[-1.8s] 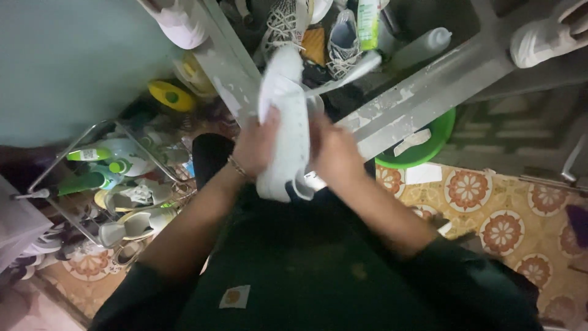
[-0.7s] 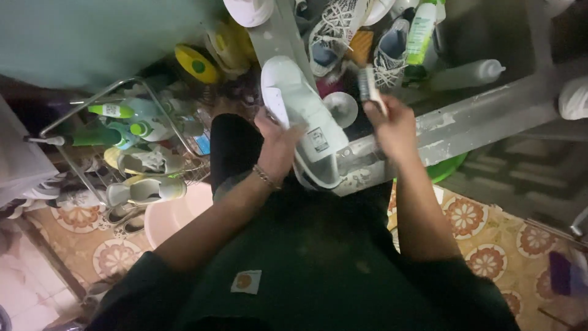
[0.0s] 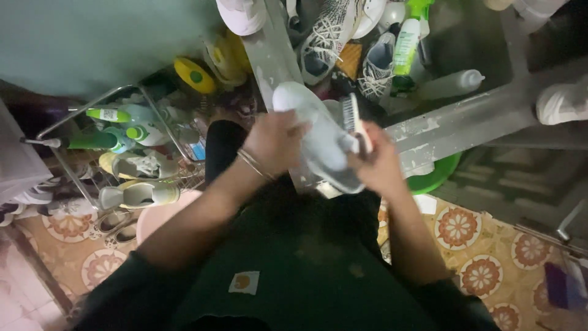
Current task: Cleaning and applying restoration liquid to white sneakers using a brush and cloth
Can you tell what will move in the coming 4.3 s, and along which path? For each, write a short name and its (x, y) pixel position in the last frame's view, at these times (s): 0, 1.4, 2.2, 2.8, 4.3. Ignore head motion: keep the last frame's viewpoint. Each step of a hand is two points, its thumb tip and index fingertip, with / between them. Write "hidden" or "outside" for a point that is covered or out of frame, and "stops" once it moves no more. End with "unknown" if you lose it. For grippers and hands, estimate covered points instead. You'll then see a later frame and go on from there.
white laceless sneaker with dark heel tab: (319, 140) (351, 160) (350, 150) (343, 165) (342, 175)
orange and white scrub brush: (356, 124) (354, 149) (343, 160) (358, 140) (341, 159)
left hand: (310, 130)/(299, 124) (342, 152)/(339, 149) (329, 161)/(329, 151) (324, 170)/(323, 153) (328, 178)/(320, 151)
right hand: (347, 154)/(348, 132) (342, 152)/(351, 148) (336, 165)/(342, 157) (348, 143)/(354, 138) (332, 165)/(340, 156)

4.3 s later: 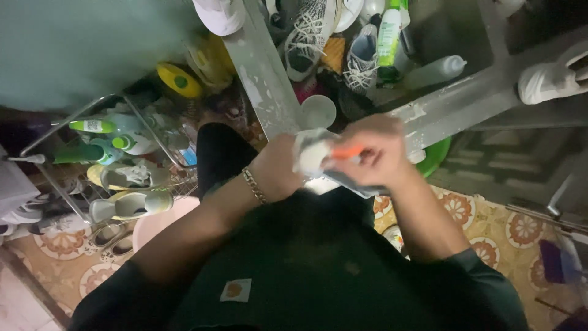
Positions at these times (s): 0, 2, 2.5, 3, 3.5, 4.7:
white laceless sneaker with dark heel tab: (335, 170) (323, 125) (324, 125) (322, 124) (323, 124) (323, 117)
orange and white scrub brush: (332, 154) (319, 183) (325, 185) (333, 174) (359, 144) (339, 129)
left hand: (322, 174)/(312, 147) (302, 174)/(294, 161) (314, 174)/(299, 151) (305, 171)/(295, 154) (303, 173)/(298, 157) (293, 175)/(285, 163)
right hand: (324, 161)/(331, 151) (316, 179)/(324, 175) (320, 180)/(330, 176) (323, 179)/(333, 175) (344, 162)/(354, 157) (334, 137)/(341, 130)

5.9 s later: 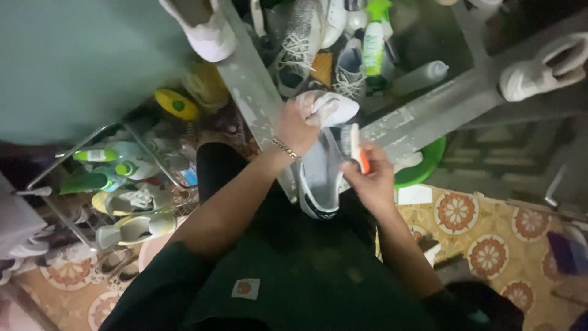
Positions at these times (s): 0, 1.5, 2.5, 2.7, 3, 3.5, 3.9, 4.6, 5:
white laceless sneaker with dark heel tab: (322, 156) (340, 165) (340, 166) (336, 165) stops
orange and white scrub brush: (356, 149) (389, 117) (374, 129) (348, 147) (355, 138) (333, 148) (367, 118) (342, 144) (363, 119)
left hand: (318, 111)/(322, 97) (341, 145)/(340, 129) (342, 145)/(342, 131) (336, 145)/(326, 126) (336, 153)/(326, 137) (342, 150)/(325, 136) (335, 148)/(330, 136) (327, 145)/(324, 148) (329, 138)/(327, 142)
right hand: (346, 160)/(357, 150) (401, 107)/(402, 127) (393, 108)/(397, 132) (373, 115)/(383, 137) (376, 111)/(383, 130) (365, 115)/(371, 133) (378, 109)/(383, 128) (368, 115)/(369, 134) (378, 110)/(379, 132)

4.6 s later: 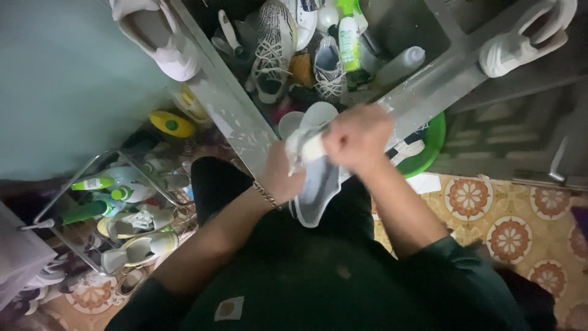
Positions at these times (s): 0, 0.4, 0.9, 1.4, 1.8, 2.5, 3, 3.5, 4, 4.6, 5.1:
white laceless sneaker with dark heel tab: (315, 167) (315, 167) (314, 162) (310, 164) (306, 164) (263, 159) (270, 162) (307, 160) stops
orange and white scrub brush: (318, 146) (335, 119) (337, 114) (324, 132) (301, 153) (300, 111) (306, 112) (316, 114) (321, 134) (333, 121) (326, 124)
left hand: (306, 149)/(305, 152) (306, 141)/(306, 146) (304, 143)/(307, 144) (306, 160)/(295, 144) (292, 155)/(289, 156) (218, 123)/(214, 113) (243, 130)/(236, 122) (296, 120)/(294, 111) (313, 129)/(300, 128) (307, 133)/(300, 129) (297, 132)/(292, 126)
right hand: (339, 115)/(344, 133) (348, 108)/(353, 130) (349, 106)/(351, 128) (342, 119)/(346, 141) (320, 130)/(325, 154) (304, 114)/(315, 107) (293, 123)/(294, 120) (308, 125)/(315, 117) (322, 136)/(329, 132) (328, 131)/(336, 128) (326, 132)/(331, 121)

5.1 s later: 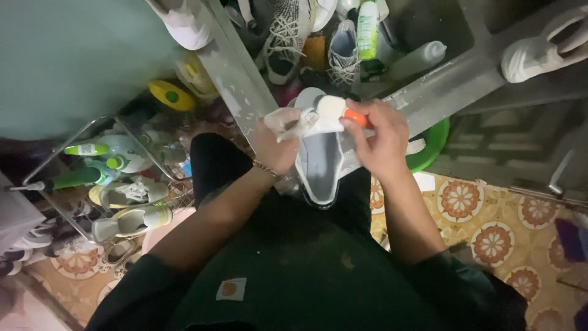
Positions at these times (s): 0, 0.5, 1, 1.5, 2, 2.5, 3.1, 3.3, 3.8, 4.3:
white laceless sneaker with dark heel tab: (318, 150) (331, 160) (335, 160) (339, 157) (340, 162) (339, 161) (342, 162) (342, 162) (343, 165) (339, 166)
orange and white scrub brush: (343, 111) (346, 114) (357, 100) (363, 97) (367, 106) (362, 106) (364, 105) (362, 105) (345, 126) (330, 138)
left hand: (309, 117)/(304, 110) (311, 132)/(308, 138) (319, 119)/(317, 134) (326, 121)/(327, 129) (328, 123)/(324, 127) (321, 126)/(316, 134) (328, 127)/(322, 136) (326, 129)/(320, 136) (316, 130)/(315, 135) (299, 129)/(306, 133)
right hand: (341, 120)/(348, 109) (355, 91)/(363, 119) (371, 84)/(374, 108) (381, 77)/(381, 104) (381, 87)/(384, 113) (384, 81)/(389, 112) (382, 86)/(381, 111) (381, 86)/(384, 112) (374, 95)/(375, 116) (362, 106)/(364, 128)

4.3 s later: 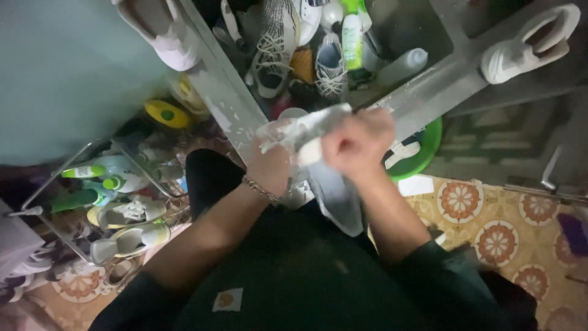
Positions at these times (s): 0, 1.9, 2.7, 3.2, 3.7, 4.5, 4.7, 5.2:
white laceless sneaker with dark heel tab: (329, 177) (308, 158) (269, 138) (279, 163) (289, 173) (291, 169) (293, 167) (285, 162)
orange and white scrub brush: (317, 150) (349, 152) (304, 171) hidden hidden hidden hidden hidden
left hand: (287, 143)/(295, 147) (245, 95)/(231, 86) (249, 115)/(248, 113) (264, 128)/(272, 129) (277, 150)/(274, 133) (290, 126)/(287, 100) (304, 172)/(297, 116) (284, 117)/(279, 114)
right hand: (346, 118)/(350, 138) (337, 174)/(336, 151) (297, 168)/(301, 161) (298, 187)/(295, 171) (305, 191)/(306, 173) (307, 205)/(305, 182) (307, 208)/(307, 194) (299, 204)/(299, 196)

